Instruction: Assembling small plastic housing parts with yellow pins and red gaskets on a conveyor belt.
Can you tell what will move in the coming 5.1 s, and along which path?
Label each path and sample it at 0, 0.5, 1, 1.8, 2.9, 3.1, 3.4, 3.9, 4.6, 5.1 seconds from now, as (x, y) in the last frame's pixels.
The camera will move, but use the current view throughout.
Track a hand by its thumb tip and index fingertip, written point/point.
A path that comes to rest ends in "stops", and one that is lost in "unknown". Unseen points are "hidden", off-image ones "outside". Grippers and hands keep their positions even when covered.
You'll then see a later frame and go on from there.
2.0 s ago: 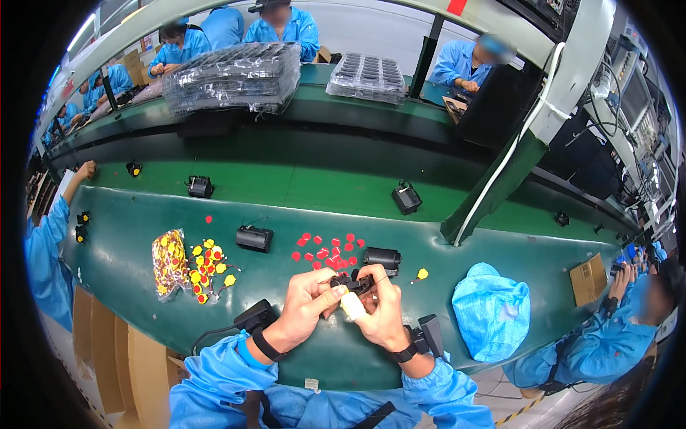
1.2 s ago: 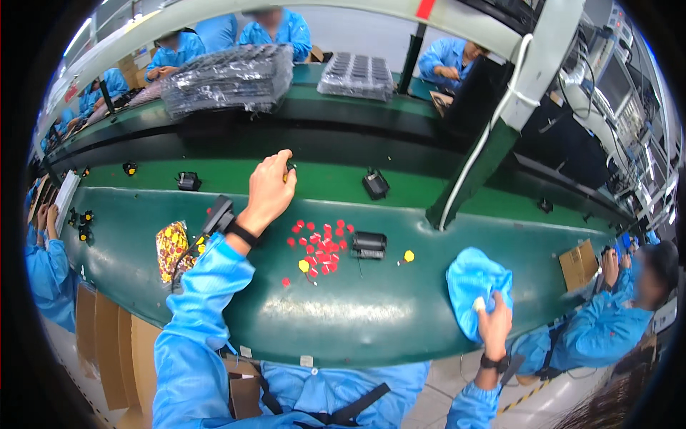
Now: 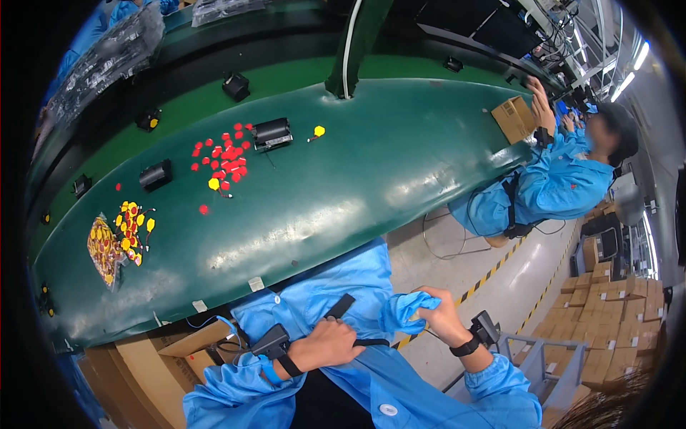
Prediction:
blue cloth cap: (407, 311) (377, 319) (376, 347) hidden hidden hidden hidden hidden hidden hidden
black plastic housing: (236, 87) (236, 87) (236, 87) (236, 87) (236, 87) (236, 87) (236, 87) (147, 120) (421, 166) (417, 173)
black plastic housing: (81, 186) (81, 186) (81, 186) (81, 186) (81, 186) (81, 186) (81, 186) (81, 186) (59, 225) (55, 233)
left hand: (362, 350)/(345, 340) (336, 356)/(334, 353) (339, 356)/(326, 352) (357, 325)/(349, 324) (341, 328)/(339, 315) (244, 268)/(232, 276) (105, 163)/(105, 169) (167, 129)/(164, 103) (52, 206)/(43, 213) (57, 235)/(50, 226)
right hand: (420, 313)/(411, 303) (391, 325)/(389, 310) (383, 352)/(386, 337) (355, 345)/(358, 330) (316, 221)/(312, 214) (232, 189)/(242, 181) (225, 197)/(228, 186) (211, 182)/(213, 168) (407, 178)/(414, 166) (412, 181)/(413, 181)

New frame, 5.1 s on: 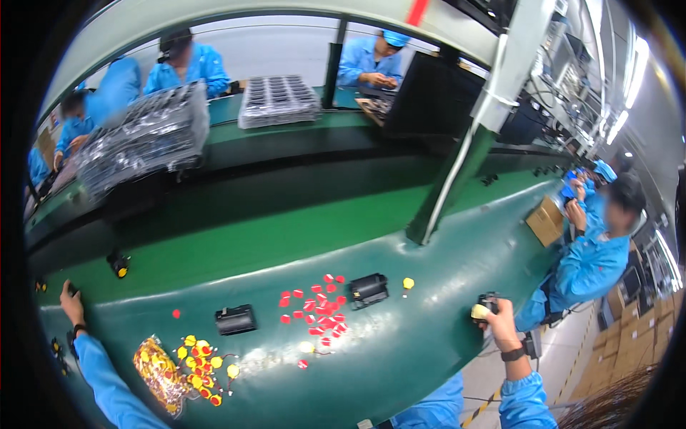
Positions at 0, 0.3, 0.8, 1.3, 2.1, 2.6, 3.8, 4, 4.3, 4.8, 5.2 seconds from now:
black plastic housing: (488, 307) (444, 273) (455, 265) (473, 281) stops
black plastic housing: (72, 290) (101, 284) (433, 288) (404, 276) (412, 262) stops
black plastic housing: (235, 320) (235, 320) (235, 320) (235, 320) (385, 347) (428, 320) (419, 323) stops
black plastic housing: (369, 291) (369, 291) (369, 291) (369, 291) (369, 291) (374, 288) (381, 264) stops
yellow disc with wire: (408, 283) (408, 283) (408, 283) (408, 283) (408, 283) (408, 283) hidden hidden hidden (425, 262) (426, 310)
left hand: (75, 294)/(67, 280) (109, 299)/(98, 261) (429, 304)/(436, 269) (304, 314)/(298, 288) (371, 352)/(380, 332) (383, 313)/(376, 278) (220, 388)/(211, 383) (187, 381)/(182, 376) (180, 396)/(171, 383) (261, 419)/(256, 412) (385, 365)/(384, 369)
right hand: (480, 312)/(480, 311) (435, 288)/(447, 281) (440, 263)/(445, 257) (465, 271)/(469, 259) (434, 266)/(428, 254) (437, 303)/(433, 296) (412, 282)/(410, 278) (416, 278)/(416, 272) (419, 286)/(415, 281) (430, 262)/(427, 255) (437, 303)/(429, 301)

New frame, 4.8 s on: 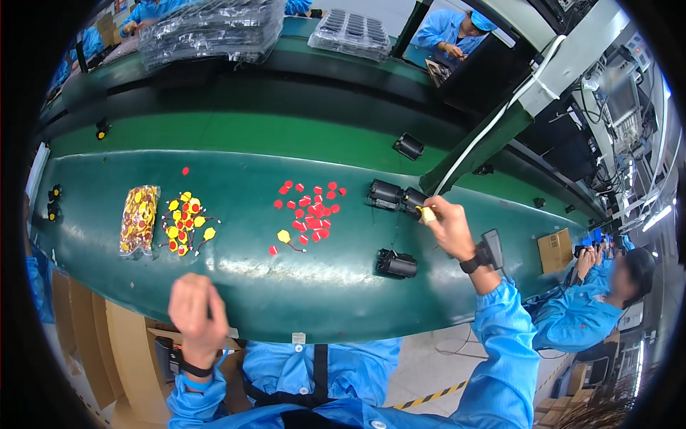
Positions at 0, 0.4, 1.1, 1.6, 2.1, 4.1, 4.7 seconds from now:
black plastic housing: (397, 264) (397, 264) hidden hidden (399, 266) (337, 228) (326, 230)
yellow disc with wire: (421, 210) (400, 242) (332, 234) (358, 245) (447, 268) (363, 211) (336, 208)
left hand: (207, 290)/(206, 279) (342, 280)/(340, 287) (328, 225)/(327, 231) (332, 234)/(327, 240) (384, 271)/(400, 249) (330, 231)/(332, 249) (334, 254)/(338, 243)
right hand: (426, 214)/(426, 207) (415, 245)/(409, 240) (336, 242)/(330, 234) (362, 251)/(360, 247) (445, 276)/(443, 269) (361, 222)/(366, 213) (340, 212)/(338, 219)

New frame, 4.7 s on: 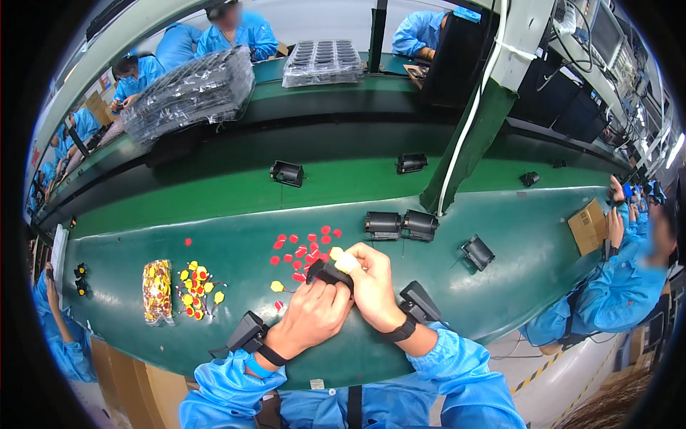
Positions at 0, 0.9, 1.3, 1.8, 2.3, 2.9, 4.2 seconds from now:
black plastic housing: (330, 277) (339, 277) (338, 280) (346, 284) (333, 280) (297, 175) (242, 178)
yellow disc with wire: (337, 253) (344, 289) (342, 290) hidden hidden (304, 183) (251, 182)
black plastic housing: (286, 173) (286, 173) (286, 173) (286, 173) (286, 173) (286, 173) (454, 268)
black plastic housing: (412, 163) (412, 163) (412, 163) (412, 163) (412, 163) (412, 163) (283, 208)
left hand: (344, 298)/(345, 288) (326, 272)/(328, 292) (325, 273)/(327, 293) (319, 289)/(329, 291) (323, 288)/(328, 282) (298, 184)/(287, 184) (267, 221)/(270, 219)
right hand: (339, 257)/(340, 264) (343, 288)/(347, 292) (341, 289)/(347, 290) (326, 298)/(320, 270) (320, 289)/(329, 270) (364, 246)/(364, 223) (448, 271)/(453, 269)

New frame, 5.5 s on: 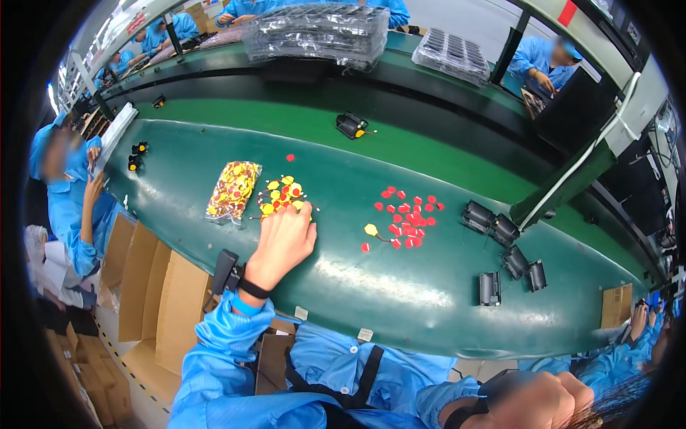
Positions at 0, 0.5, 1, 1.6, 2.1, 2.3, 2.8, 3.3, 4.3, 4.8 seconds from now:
yellow disc with wire: hidden hidden hidden (443, 229) (445, 230) (446, 231) (442, 235) (429, 231) (427, 236) (429, 229)
left hand: (310, 225)/(304, 212) (362, 214)/(363, 203) (430, 220)/(428, 219) (437, 216)/(433, 231) (437, 224)/(434, 237) (438, 223)/(435, 237) (434, 222)/(433, 238) (420, 226)/(425, 236) (424, 230)/(424, 240) (424, 231)/(429, 241)
right hand: outside (537, 286)/(510, 266) (428, 235)/(421, 234) (447, 231)/(442, 235) (442, 233)/(434, 238) (443, 234)/(434, 240) (447, 233)/(442, 246) (439, 233)/(426, 238) (429, 237)/(424, 240) (442, 230)/(431, 239)

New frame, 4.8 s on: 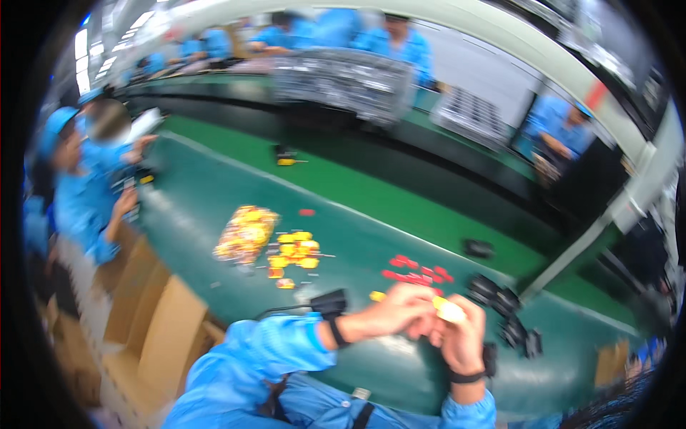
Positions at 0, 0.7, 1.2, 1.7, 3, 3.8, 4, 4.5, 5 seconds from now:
yellow disc with wire: (438, 302) hidden hidden (463, 289) (482, 282) (469, 289) (468, 291) (464, 288) (465, 296)
black plastic housing: (478, 249) (478, 249) (478, 249) (478, 249) (478, 249) (478, 249) (478, 249) (478, 249) (402, 220)
left hand: (434, 305)/(437, 314) (404, 281)/(399, 277) (401, 288)/(400, 286) (344, 290)/(334, 294) (175, 183)/(166, 176) (165, 180)/(164, 179) (164, 184)/(159, 180) (287, 190)/(289, 192) (394, 209)/(397, 205)
right hand: (450, 306)/(439, 312) (479, 301)/(472, 310) (472, 301)/(465, 308) (474, 295)/(466, 303) (490, 285)/(484, 286) (479, 289)/(469, 297) (479, 289)/(468, 299) (464, 298)/(460, 300) (465, 305)/(462, 306)

